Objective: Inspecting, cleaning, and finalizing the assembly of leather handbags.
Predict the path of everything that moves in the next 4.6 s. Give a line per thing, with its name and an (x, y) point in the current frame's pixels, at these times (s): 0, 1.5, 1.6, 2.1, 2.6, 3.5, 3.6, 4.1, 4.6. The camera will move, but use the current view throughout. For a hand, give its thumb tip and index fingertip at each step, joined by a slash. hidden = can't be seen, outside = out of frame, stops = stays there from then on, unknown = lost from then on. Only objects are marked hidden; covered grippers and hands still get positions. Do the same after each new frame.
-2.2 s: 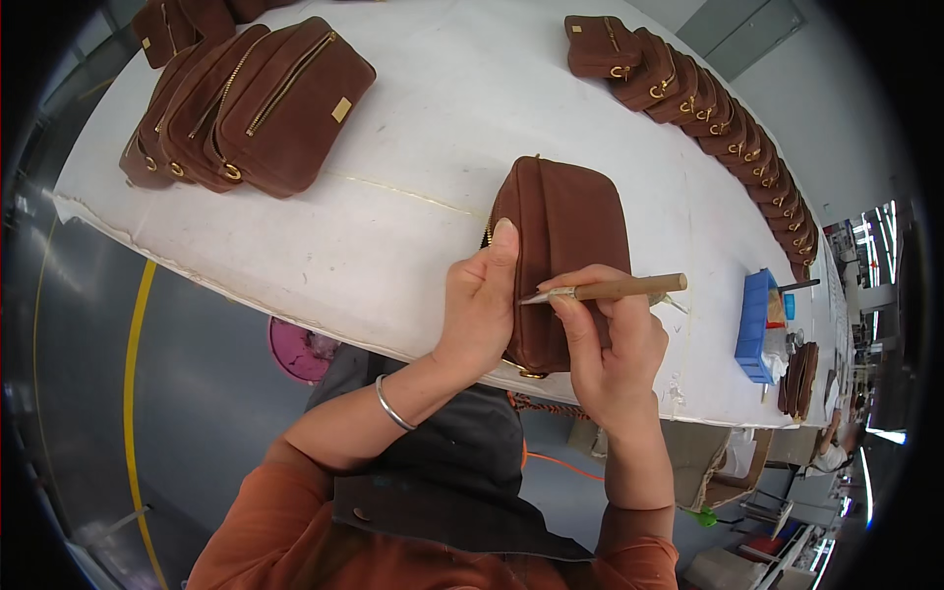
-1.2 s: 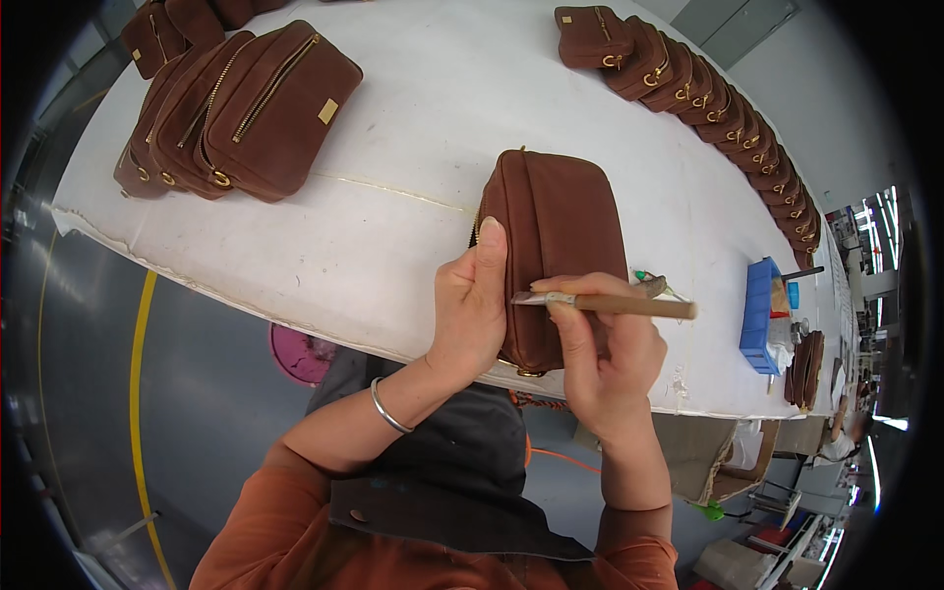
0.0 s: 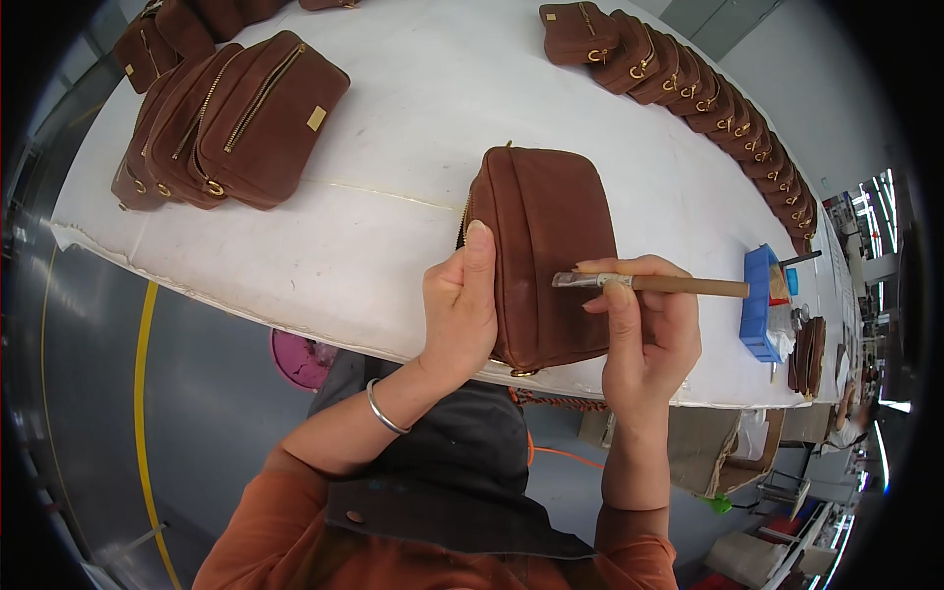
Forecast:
brown leather handbag: (538, 254) (598, 259) (608, 265) (619, 255) (616, 300) (561, 319) (566, 322) (522, 289) (519, 299)
wooden-handled brush: (649, 283) hidden hidden hidden (696, 301) stops
left hand: (473, 230)/(485, 294) (558, 210)/(588, 187) (562, 224)/(597, 192) (589, 243)/(587, 210) (591, 352)/(612, 264) (474, 350)/(567, 239) (507, 397)/(575, 262) (566, 422)/(570, 357) (555, 428)/(578, 315)
right hand: (615, 286)/(622, 262) (679, 216)/(661, 184) (678, 217)/(662, 171) (659, 256)/(705, 184) (635, 333)/(690, 187) (570, 322)/(623, 205) (578, 336)/(631, 203) (594, 320)/(605, 245) (582, 325)/(600, 266)

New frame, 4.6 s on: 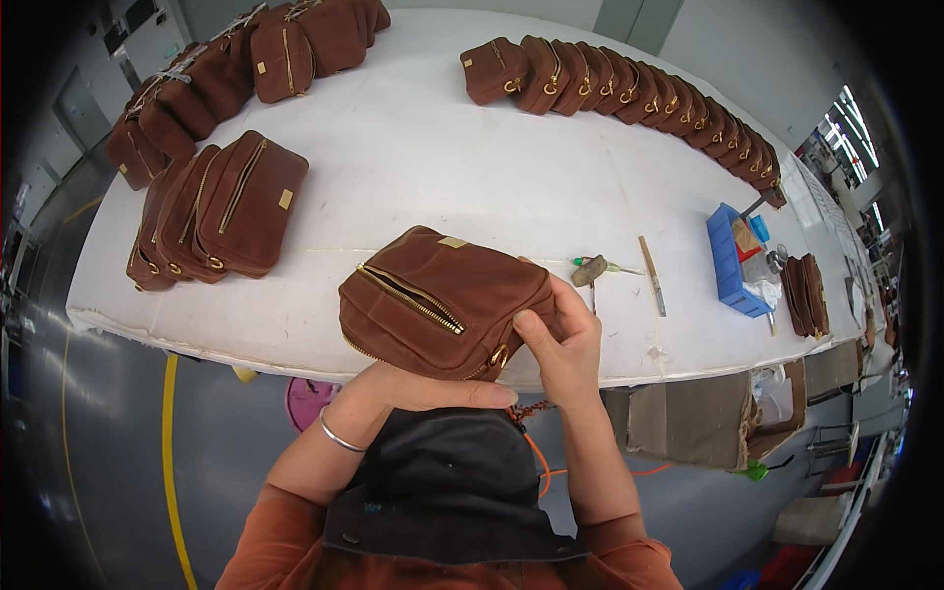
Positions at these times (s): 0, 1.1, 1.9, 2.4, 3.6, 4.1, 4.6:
brown leather handbag: (445, 302) (451, 309) (430, 300) stops
metal thread snips: (568, 349) (568, 349) (568, 349) (568, 349) (568, 349) (568, 349) (587, 313)
left hand: (507, 408)/(512, 310) (510, 399)/(518, 372) (489, 389)/(493, 361) (474, 401)/(475, 359) (354, 383)/(351, 346) (351, 363)/(347, 357) (353, 349)/(352, 356)
right hand: (512, 315)/(522, 264) (563, 299)/(553, 282) (561, 318)/(562, 308) (530, 311)/(532, 313) (389, 439)/(393, 424) (503, 366)/(508, 354) (601, 308)/(600, 290)

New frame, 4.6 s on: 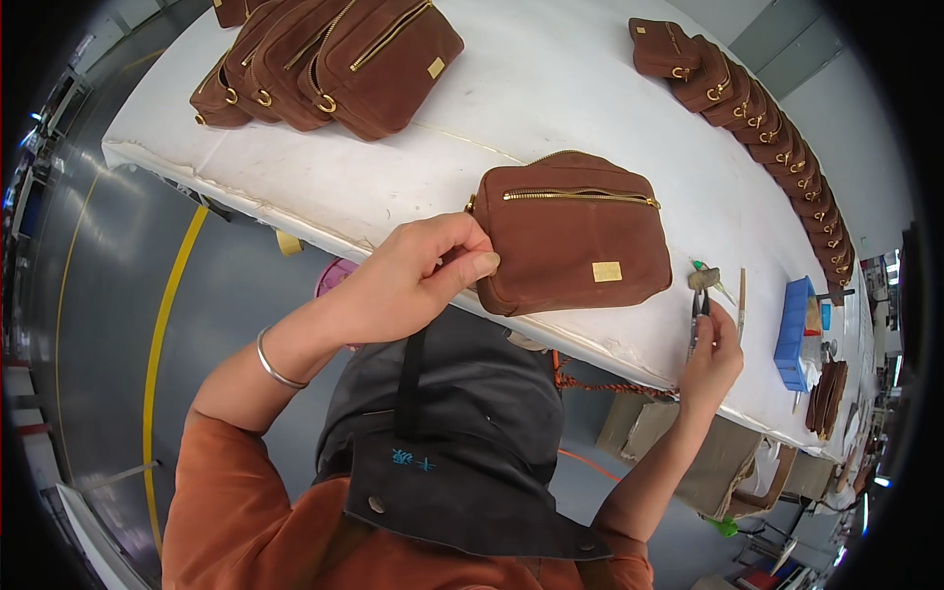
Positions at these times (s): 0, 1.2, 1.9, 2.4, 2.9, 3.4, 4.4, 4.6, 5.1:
brown leather handbag: (572, 236) (572, 236) (572, 236) (572, 236) (571, 239) (698, 175) (625, 219) (629, 225) (622, 235)
metal thread snips: (698, 320) (511, 273) (506, 274) (695, 329) stops
left hand: (490, 262)/(480, 269) (497, 247)/(491, 263) (486, 246)/(475, 266) (453, 218)/(447, 212) (635, 192)/(605, 174) (624, 179)/(634, 150) (577, 259)/(596, 228) (591, 263)/(607, 238) (581, 325)/(598, 236)
right hand: (705, 320)/(708, 303) (523, 299)/(526, 267) (520, 296)/(524, 270) (714, 313)/(720, 291) unknown

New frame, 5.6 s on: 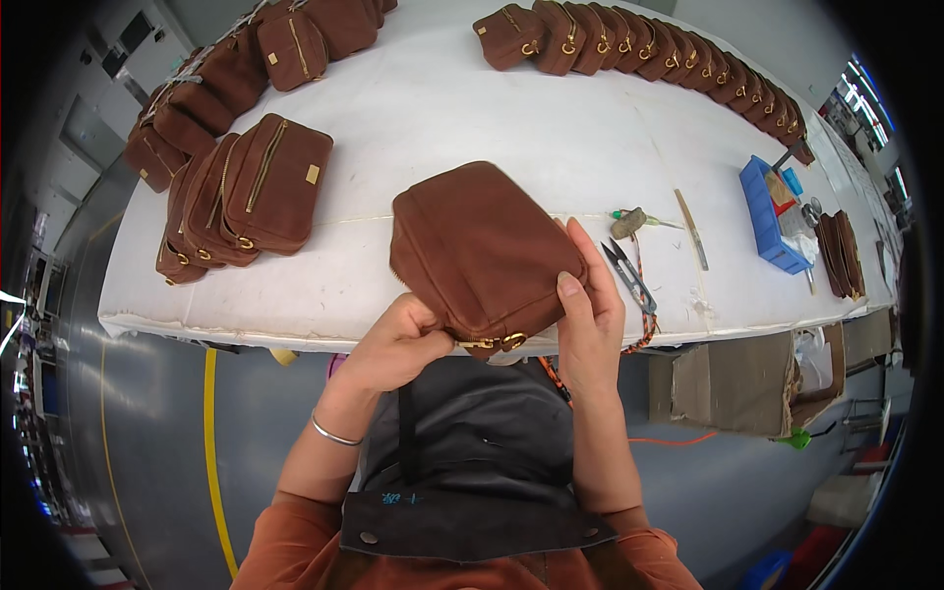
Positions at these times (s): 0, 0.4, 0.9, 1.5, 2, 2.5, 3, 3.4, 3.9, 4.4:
brown leather handbag: (487, 255) (424, 296) (422, 297) (420, 296) (429, 291) (482, 251) (484, 245) (485, 229) (475, 244) (482, 227)
left hand: (448, 347)/(478, 289) (459, 311)/(464, 267) (467, 310)/(480, 269) (469, 285)/(507, 278) (396, 263)/(448, 243) (350, 245)/(405, 215) (356, 237)/(408, 202) (356, 209)/(412, 200) (357, 227)/(391, 203) (365, 225)/(398, 206)
right hand: (559, 275)/(569, 225) (537, 271)/(487, 255) (532, 267)/(488, 262) (529, 263)/(486, 265) (493, 276)/(498, 245) (587, 242)/(591, 211) (579, 240)/(576, 218) (543, 289)/(601, 189) (526, 310)/(563, 226) (565, 258)/(556, 258)

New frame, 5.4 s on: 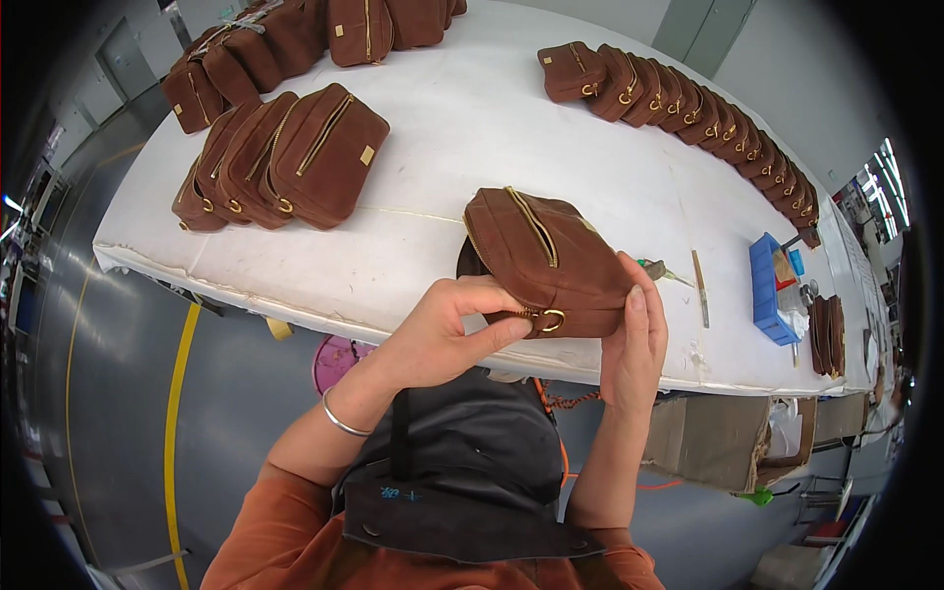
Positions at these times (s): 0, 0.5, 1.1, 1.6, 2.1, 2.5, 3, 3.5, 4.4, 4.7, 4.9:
brown leather handbag: (546, 265) (529, 276) (512, 269) (510, 279) (515, 276) (452, 253) (515, 281) (524, 300) (463, 277) (469, 272) (484, 268)
left hand: (522, 328)/(531, 322) (484, 292)/(502, 258) (460, 331)/(481, 254) (469, 262)/(480, 229) (505, 315)/(510, 281) (441, 273)/(476, 253) (555, 481)/(585, 425) (503, 400)/(518, 345) (499, 286)/(508, 271) (502, 287)/(507, 264) (514, 306)/(520, 274)
right hand: (635, 289)/(619, 257) (593, 317)/(603, 265) (567, 344)/(593, 272) (569, 358)/(597, 281) (610, 258)/(626, 211) (580, 304)/(559, 305) (603, 275)/(594, 262) (594, 290)/(588, 273) (510, 315)/(512, 290) (580, 309)/(563, 316) (558, 276)/(562, 244)

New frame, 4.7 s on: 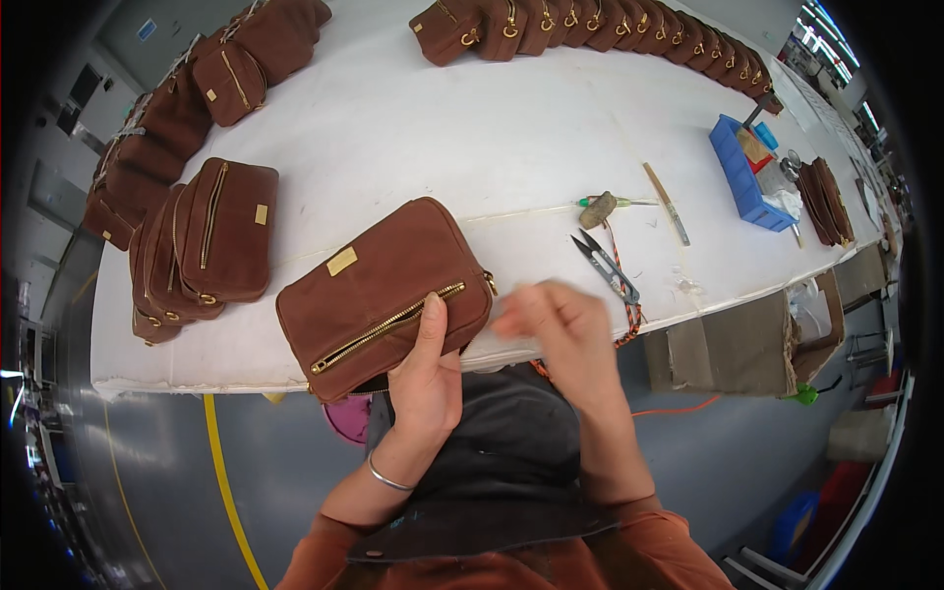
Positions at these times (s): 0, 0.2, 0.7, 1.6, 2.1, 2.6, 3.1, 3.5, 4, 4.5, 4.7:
brown leather handbag: (383, 298) (399, 286) (392, 285) (393, 289) (393, 291) (388, 291) (391, 290) (387, 291) (393, 290) (388, 293) (386, 294)
metal thread snips: (606, 267) (606, 267) (606, 267) (606, 267) (606, 267) (606, 267) (606, 267) (618, 254) (623, 252) (630, 250) (630, 250)
grey-brown eraser block: (597, 211) (597, 211) (597, 211) (696, 193) (703, 214) stops
green-capped awl: (615, 202) (615, 202) (615, 202) (615, 202) (614, 202) (615, 173) (600, 173) (600, 173) (604, 167) (563, 277) (553, 292)
left hand: (421, 302)/(424, 271) (444, 315)/(444, 273) (435, 281)/(439, 262) (444, 288)/(436, 264) (444, 290)/(441, 265) (449, 288)/(446, 265) (448, 289)/(448, 266) (448, 289)/(445, 268) (457, 288)/(460, 269) (457, 293)/(459, 266) (452, 288)/(468, 274)
right hand: (517, 292)/(506, 302) (475, 267)/(472, 227) (530, 269)/(515, 227) (698, 202)/(702, 195) (638, 208)/(633, 201) (640, 186)/(638, 180) (612, 214)/(623, 188) (616, 221)/(603, 193) (632, 194)/(625, 177) (516, 286)/(535, 273) (512, 292)/(534, 281)

